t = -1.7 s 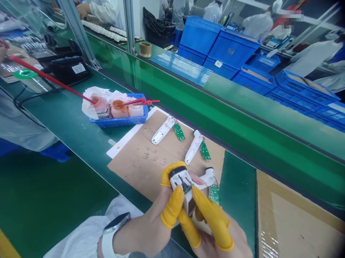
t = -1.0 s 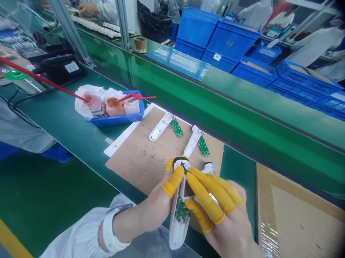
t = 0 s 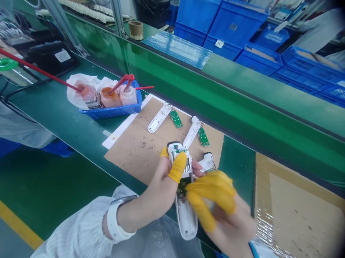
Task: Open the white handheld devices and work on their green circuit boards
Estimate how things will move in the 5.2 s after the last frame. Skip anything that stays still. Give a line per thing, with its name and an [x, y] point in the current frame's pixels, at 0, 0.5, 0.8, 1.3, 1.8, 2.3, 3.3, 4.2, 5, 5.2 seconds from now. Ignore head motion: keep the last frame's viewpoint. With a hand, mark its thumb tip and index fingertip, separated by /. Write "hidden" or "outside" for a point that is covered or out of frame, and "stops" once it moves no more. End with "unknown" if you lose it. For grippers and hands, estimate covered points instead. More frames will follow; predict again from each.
white handheld device with green circuit board: [183, 190] [184, 167] [214, 155] [231, 110] [272, 108] [272, 108] [272, 108] [272, 108] hidden hidden
white handheld device with green circuit board: [205, 164] [205, 164] [207, 164] [209, 164] [207, 164] [190, 189] [184, 188] [183, 187] [182, 183] [183, 181]
left hand: [188, 152]/[187, 161] [189, 157]/[186, 159] [208, 151]/[205, 152] [208, 163]/[205, 166] [210, 161]/[204, 171] [206, 169]/[200, 173] [197, 185]/[195, 169] [184, 156]/[199, 157] [190, 145]/[192, 162] [192, 148]/[193, 162]
right hand: [201, 190]/[198, 191] [183, 184]/[176, 158] [202, 169]/[192, 163] [234, 104]/[234, 106] [230, 176]/[206, 181] [207, 198]/[203, 180] [195, 192]/[196, 173] [194, 192]/[193, 170] [190, 188]/[204, 172] [176, 197]/[185, 181]

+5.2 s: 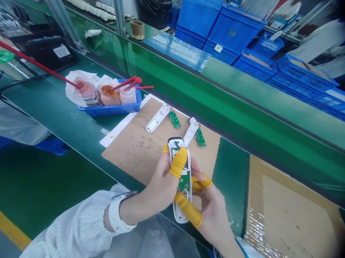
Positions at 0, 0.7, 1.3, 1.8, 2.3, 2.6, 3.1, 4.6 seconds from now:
white handheld device with green circuit board: [181, 180] [179, 189] [180, 188] [177, 198] [185, 169] [203, 154] [215, 137] [230, 97]
white handheld device with green circuit board: [191, 132] [191, 132] [191, 132] [191, 132] [191, 132] [191, 132] [191, 132] [125, 164]
left hand: [190, 148]/[190, 162] [185, 152]/[187, 165] [190, 161]/[190, 167] [186, 166]/[187, 167] [193, 151]/[188, 159] [196, 156]/[192, 154] [200, 141]/[197, 139] [139, 147]/[142, 140]
right hand: [173, 195]/[182, 180] [199, 196]/[189, 198] [191, 202]/[175, 203] [195, 194]/[184, 193] [186, 177]/[178, 157] [188, 177]/[186, 157] [194, 151]/[192, 149] unknown

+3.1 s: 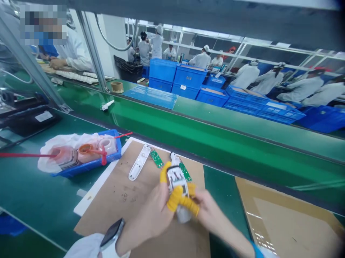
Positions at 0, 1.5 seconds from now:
white handheld device with green circuit board: [178, 191] [182, 152]
white handheld device with green circuit board: [175, 160] [121, 229]
left hand: [176, 186]/[176, 181] [113, 217]/[121, 199]

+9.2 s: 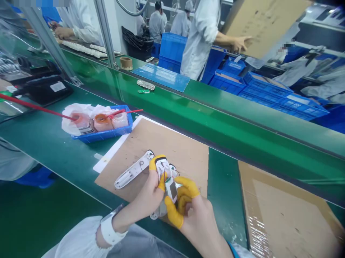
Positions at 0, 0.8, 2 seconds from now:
white handheld device with green circuit board: [163, 183] [165, 185] [170, 196]
left hand: [172, 175]/[166, 169] [169, 184]/[177, 176] [173, 165]/[177, 162]
right hand: [169, 199]/[175, 182] [174, 206]/[176, 187] [176, 185]/[172, 173]

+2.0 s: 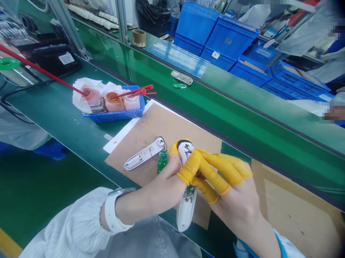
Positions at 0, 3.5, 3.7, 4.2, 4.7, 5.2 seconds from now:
white handheld device with green circuit board: [144, 154] [144, 154] [146, 161] [180, 172] [183, 199] [184, 188]
white handheld device with green circuit board: [186, 186] [271, 129] stops
white handheld device with green circuit board: [182, 77] [163, 126] stops
left hand: [195, 155]/[194, 153] [162, 135]/[159, 131] [157, 152]/[148, 150] [175, 173]/[170, 170] [191, 169]/[183, 170] [193, 166]/[191, 171]
right hand: [194, 176]/[192, 163] [178, 126]/[174, 131] [175, 122]/[173, 124] [195, 183]/[175, 183] [187, 192]/[193, 179] [196, 205]/[197, 198]

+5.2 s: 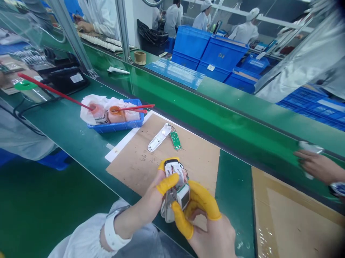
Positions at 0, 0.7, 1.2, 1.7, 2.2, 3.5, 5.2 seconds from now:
white handheld device with green circuit board: [172, 191] [173, 194] [176, 190] [173, 201] [179, 202] [209, 119] [225, 121]
left hand: [183, 172]/[184, 177] [183, 199]/[192, 186] [177, 185]/[183, 165] [172, 165]/[184, 169] [186, 177]/[186, 177] unknown
right hand: [187, 209]/[190, 204] [185, 205]/[190, 187] [180, 211]/[185, 187] [184, 199]/[182, 182] [185, 193]/[184, 180] [206, 116]/[207, 118] [186, 104]/[188, 100]

